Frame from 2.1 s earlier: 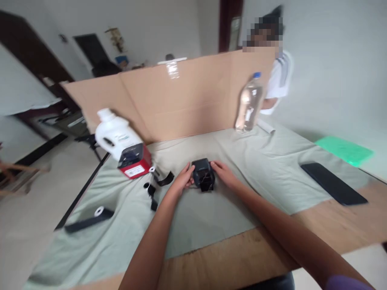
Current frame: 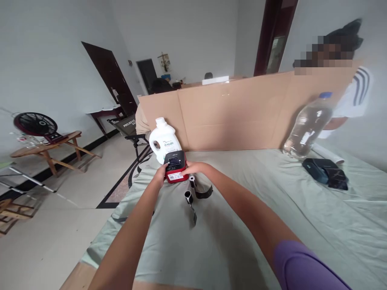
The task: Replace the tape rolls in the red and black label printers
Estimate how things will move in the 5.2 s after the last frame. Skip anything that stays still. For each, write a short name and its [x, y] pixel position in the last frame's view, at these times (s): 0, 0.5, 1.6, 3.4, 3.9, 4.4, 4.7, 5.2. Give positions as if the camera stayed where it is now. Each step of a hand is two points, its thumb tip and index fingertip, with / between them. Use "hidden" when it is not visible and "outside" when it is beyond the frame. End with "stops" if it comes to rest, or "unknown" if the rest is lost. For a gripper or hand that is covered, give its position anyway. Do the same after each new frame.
red label printer: [175, 167] [185, 152] [253, 186] [254, 187] [254, 186] [249, 178] [251, 183] [248, 181]
black tape roll with white core: hidden hidden hidden hidden [249, 173] [174, 185] [169, 190] [170, 191]
left hand: [170, 164]/[171, 165] [172, 150]/[175, 149] [252, 197]/[239, 177] [249, 199]/[243, 188] [251, 201]/[243, 187] [248, 197]/[242, 185] [250, 199]/[242, 186] [243, 193]/[241, 185]
right hand: [179, 174]/[178, 163] [184, 167]/[195, 139] [258, 205]/[266, 178] [248, 180]/[243, 181] [251, 177]/[244, 171] [177, 188]/[170, 184] [172, 192]/[164, 188] [189, 183]/[192, 181]

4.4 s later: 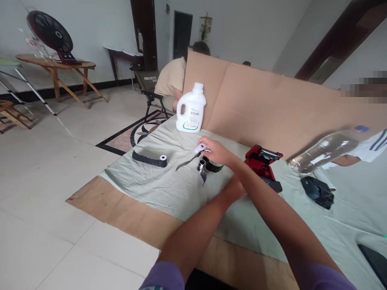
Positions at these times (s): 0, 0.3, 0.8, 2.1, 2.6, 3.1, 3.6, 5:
red label printer: [263, 170] [262, 174] [263, 171] [264, 175] [261, 174] [263, 178] [257, 178] [246, 157]
black tape roll with white core: [208, 155] [208, 155] [207, 153] [263, 171] [266, 177] hidden hidden hidden
black tape roll with white core: [200, 149] [185, 153] stops
left hand: [257, 183]/[255, 173] [259, 185]/[255, 174] [257, 177]/[256, 171] [260, 191]/[268, 191] [257, 188]/[267, 188] [261, 190]/[270, 187] [251, 169]/[246, 162] [241, 155]/[241, 157]
right hand: [203, 152]/[198, 146] [188, 156]/[181, 150] [205, 155]/[206, 155] [265, 172]/[258, 167] [270, 164]/[267, 166] [278, 176]/[275, 166] [276, 179]/[272, 166] [252, 176]/[258, 160]

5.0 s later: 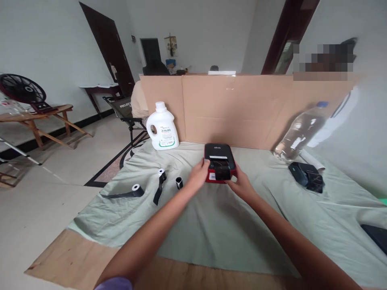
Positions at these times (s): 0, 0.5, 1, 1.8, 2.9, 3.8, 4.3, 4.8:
black label printer: [307, 176] [307, 176] [307, 176] [302, 176] [235, 183] stops
red label printer: [219, 163] [190, 158] [166, 154] stops

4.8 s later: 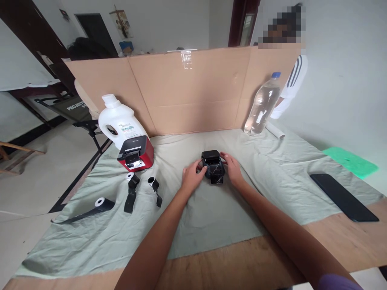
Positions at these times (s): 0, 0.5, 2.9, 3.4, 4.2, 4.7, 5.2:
thin black tape roll: [153, 183] [153, 183] [156, 181] [203, 149] [209, 157] [210, 159] hidden
right hand: [225, 153]/[219, 152] [214, 155]/[212, 156] [149, 178]/[160, 184] [203, 151]/[203, 155] [213, 153]/[208, 152] [214, 156]/[213, 151] [213, 147]/[213, 141]

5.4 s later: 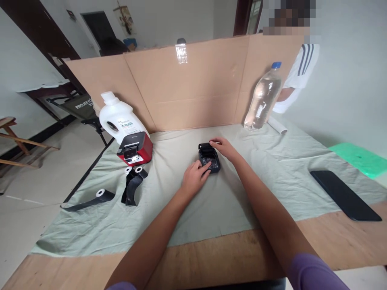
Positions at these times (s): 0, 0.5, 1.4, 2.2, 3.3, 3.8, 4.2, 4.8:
black label printer: [209, 158] [209, 158] [228, 153] [273, 137] stops
red label printer: [135, 150] [135, 150] [135, 150] [135, 150] [137, 146] [201, 156] [206, 161] [205, 160]
left hand: [209, 170]/[211, 162] [208, 168]/[208, 158] [224, 153]/[222, 148] [270, 157]/[274, 154] [126, 146]/[129, 146] [196, 166]/[184, 150] [198, 170]/[190, 154] [197, 171]/[194, 163]
right hand: [210, 142]/[209, 142] [210, 154]/[209, 146] unknown

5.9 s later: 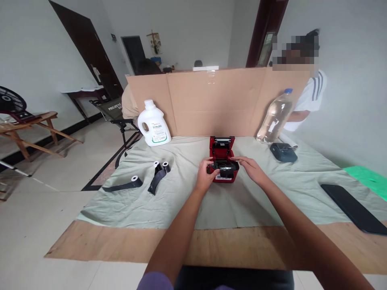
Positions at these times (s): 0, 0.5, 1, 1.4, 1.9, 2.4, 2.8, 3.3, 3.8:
red label printer: [223, 164] [221, 163] [221, 165] [219, 157] [217, 159] [217, 157] [219, 156] [218, 157] [223, 155]
black tape roll with white core: [223, 164] [221, 159] [192, 142] [143, 160] [144, 168] stops
black tape roll with white core: [157, 166] [157, 166] [157, 166] [157, 166] [157, 166] [157, 166] [157, 166] [151, 157] [217, 150]
right hand: [239, 161]/[229, 158] [222, 159]/[219, 162] [194, 146]/[193, 139] [148, 163]/[140, 159] [149, 169]/[143, 169] [168, 159]/[161, 158] [163, 161]/[157, 160] [150, 160]/[148, 157] [219, 150]/[214, 148]

